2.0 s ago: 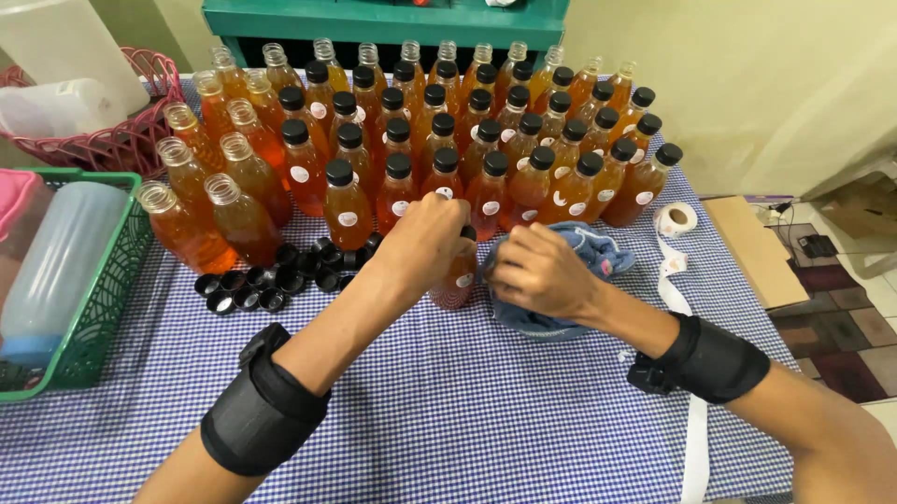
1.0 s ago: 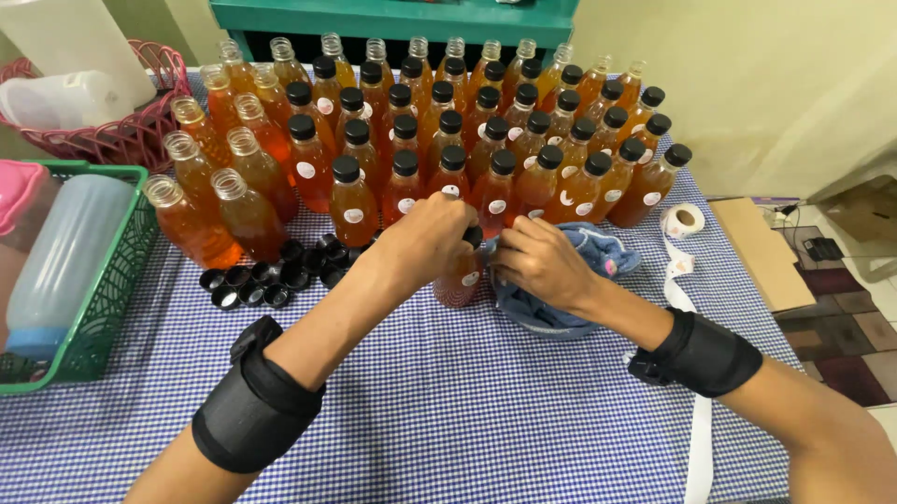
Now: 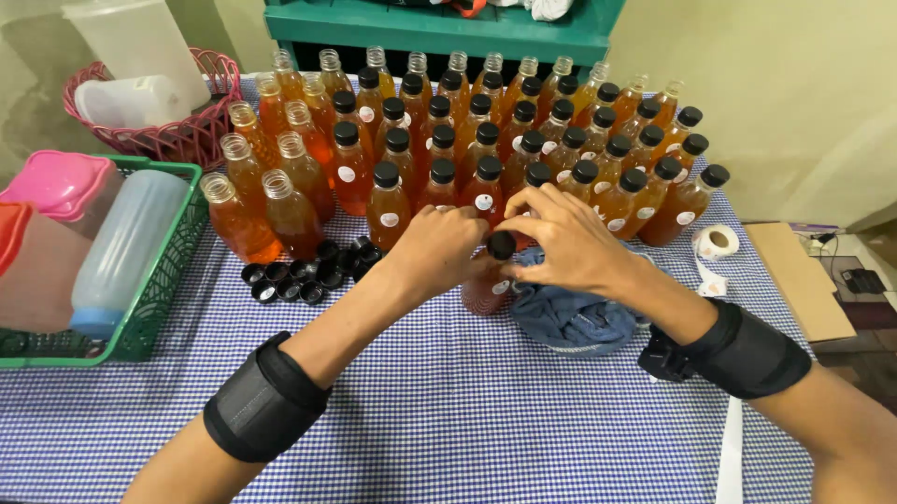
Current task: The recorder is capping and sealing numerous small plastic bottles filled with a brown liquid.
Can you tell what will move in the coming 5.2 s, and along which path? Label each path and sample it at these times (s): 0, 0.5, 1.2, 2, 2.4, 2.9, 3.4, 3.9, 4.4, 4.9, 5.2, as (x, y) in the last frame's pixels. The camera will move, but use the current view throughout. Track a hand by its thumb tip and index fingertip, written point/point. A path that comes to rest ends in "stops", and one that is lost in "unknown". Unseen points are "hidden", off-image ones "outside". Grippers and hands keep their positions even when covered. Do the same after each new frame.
capped, labelled bottle of brown liquid: (488, 281) (460, 260) (329, 180) (348, 158) stops
unlabelled bottle of brown liquid: (321, 109) (321, 109) (321, 109) (321, 109) (321, 109) (321, 109) (321, 109) (325, 97) (313, 38) (364, 49) (452, 214)
left hand: (494, 261)/(473, 242) (439, 240)/(433, 198) (290, 145)/(286, 112) (309, 158)/(319, 142) (259, 108)/(254, 96) (287, 85)/(277, 48) (297, 88)/(299, 66) (297, 93)/(304, 69) (302, 24)/outside (386, 56)/outside (474, 226)/(460, 157)
right hand: (507, 273)/(502, 229) (476, 245)/(479, 200) (323, 148)/(314, 111) (344, 178)/(351, 144) (327, 147)/(338, 114) (355, 80)/(345, 45) (339, 90)/(320, 70) (341, 77)/(335, 72) (338, 3)/outside outside (495, 178)/(484, 138)

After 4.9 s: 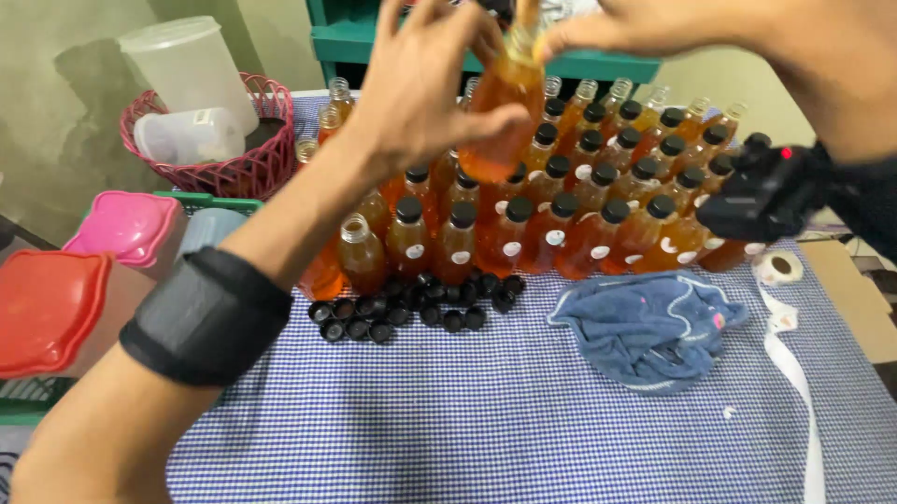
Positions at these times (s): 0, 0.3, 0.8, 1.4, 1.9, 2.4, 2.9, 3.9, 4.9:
unlabelled bottle of brown liquid: (502, 115) (615, 308) (613, 370) (612, 363) (600, 348) (611, 349) (605, 347) (578, 340) (578, 340)
left hand: (518, 118)/(492, 42) (611, 302)/(594, 227) (578, 355)/(569, 301) (574, 355)/(563, 302) (572, 345)/(568, 295) (579, 350)/(570, 298) (573, 348)/(563, 297) (362, 384)/(347, 339) (401, 320)/(400, 302)
right hand: (542, 56)/(535, 33) (644, 256)/(630, 211) (614, 339)/(608, 309) (604, 341)/(602, 308) (667, 356)/(659, 297) (708, 365)/(693, 337) (740, 359)/(727, 331) (419, 394)/(395, 358) (477, 407)/(459, 365)

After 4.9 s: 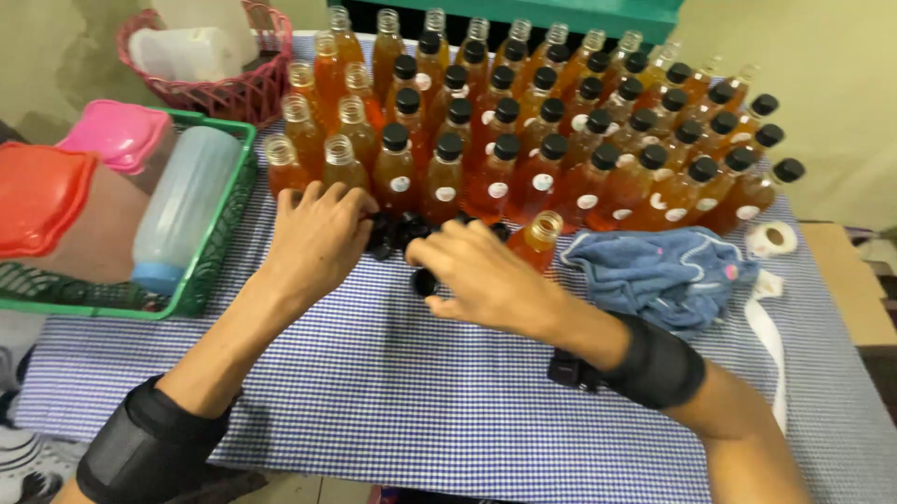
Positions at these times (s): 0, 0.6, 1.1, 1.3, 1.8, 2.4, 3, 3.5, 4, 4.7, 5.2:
unlabelled bottle of brown liquid: (534, 244) (541, 264) (533, 263) stops
black bottle cap: (425, 281) (590, 208) (563, 220) (561, 224) stops
left hand: (365, 223)/(366, 208) (530, 263)/(514, 223) (518, 261)/(514, 230) (517, 262)/(507, 233) (518, 261)/(510, 238) (519, 265)/(511, 237) (515, 260)/(513, 239) (514, 258)/(515, 237) (515, 260)/(515, 237) (522, 266)/(500, 249) (515, 264)/(507, 245)
right hand: (431, 306)/(416, 266) (583, 224)/(602, 196) (560, 242)/(556, 203) (563, 247)/(557, 207) (563, 246)/(550, 209) (559, 246)/(553, 207) (560, 245)/(550, 208) (551, 245)/(560, 210) (554, 246)/(548, 208) (552, 249)/(559, 211) (561, 239)/(553, 205)

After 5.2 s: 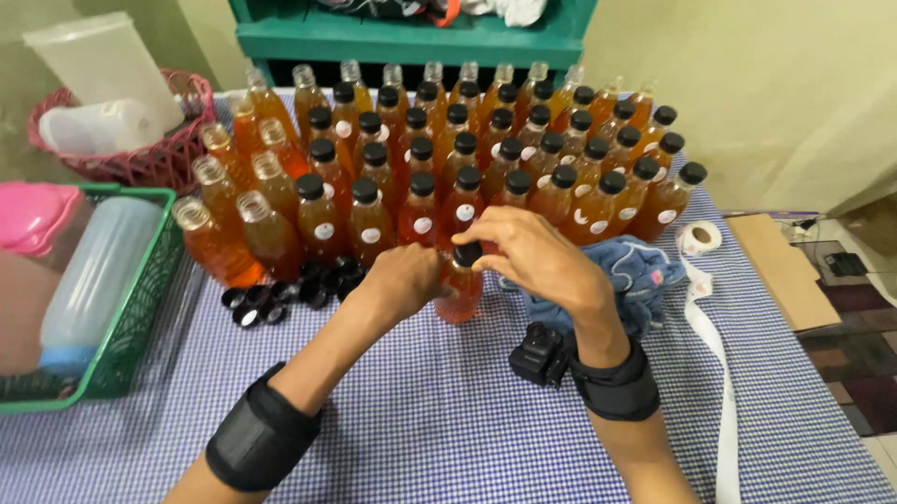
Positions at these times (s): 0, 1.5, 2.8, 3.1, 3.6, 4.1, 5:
right hand: (473, 266)/(461, 234) (470, 271)/(459, 236) (464, 273)/(479, 239) (460, 272)/(491, 240) (470, 273)/(465, 236) (462, 274)/(478, 240) (474, 273)/(460, 240)

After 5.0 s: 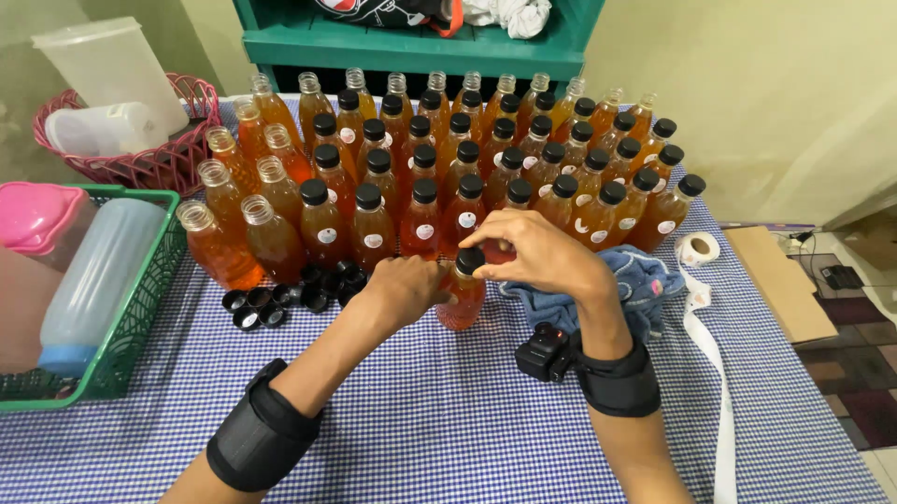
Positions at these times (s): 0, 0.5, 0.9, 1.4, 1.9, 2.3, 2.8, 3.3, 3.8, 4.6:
left hand: (451, 299)/(444, 277) (452, 300)/(444, 277) (451, 301)/(438, 282) (452, 299)/(443, 278) (451, 302)/(444, 275) (453, 300)/(453, 277) (453, 300)/(446, 281) (451, 300)/(441, 279) (451, 301)/(446, 271) (584, 371)/(565, 340)
right hand: (475, 279)/(462, 246) (467, 279)/(483, 250) (477, 277)/(466, 248) (472, 276)/(471, 246) (477, 280)/(458, 248) (462, 280)/(493, 248) (468, 281)/(484, 249) (475, 282)/(470, 245) (475, 280)/(475, 248) (722, 329)/(708, 279)

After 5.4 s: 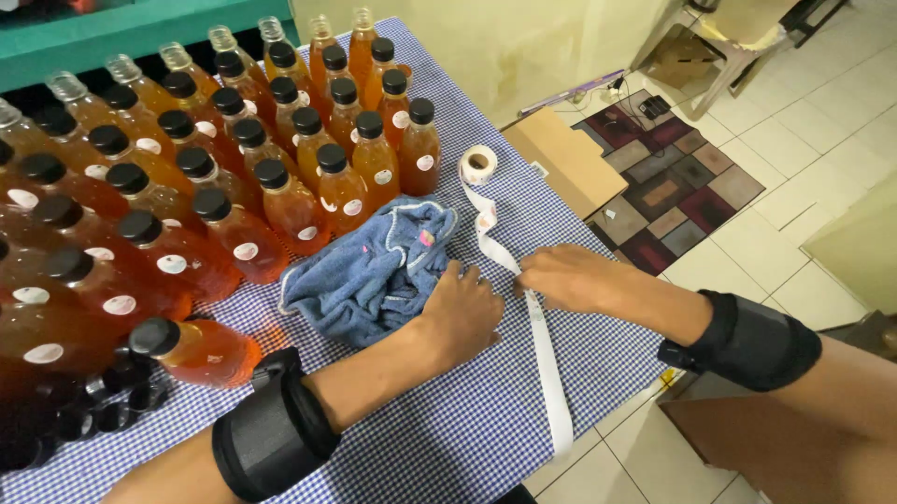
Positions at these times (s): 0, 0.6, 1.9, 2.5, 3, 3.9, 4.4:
sticker roll with white backing strip: (500, 256) (489, 245) (496, 266) (490, 255) (490, 256) (492, 256) (434, 210)
small round white sticker: hidden hidden (506, 271) (501, 269) (499, 267) (508, 258) (396, 286)
left hand: (495, 343)/(484, 310) (494, 303)/(472, 294) (492, 276)/(482, 271) (489, 278)/(483, 270) (487, 279)/(484, 272) (480, 282)/(475, 277) (389, 283)/(397, 302)
right hand: (542, 307)/(521, 289) (515, 277)/(517, 273) (510, 285)/(508, 261) (504, 282)/(506, 264) (504, 277)/(504, 262) (517, 258)/(525, 251) (406, 291)/(423, 289)

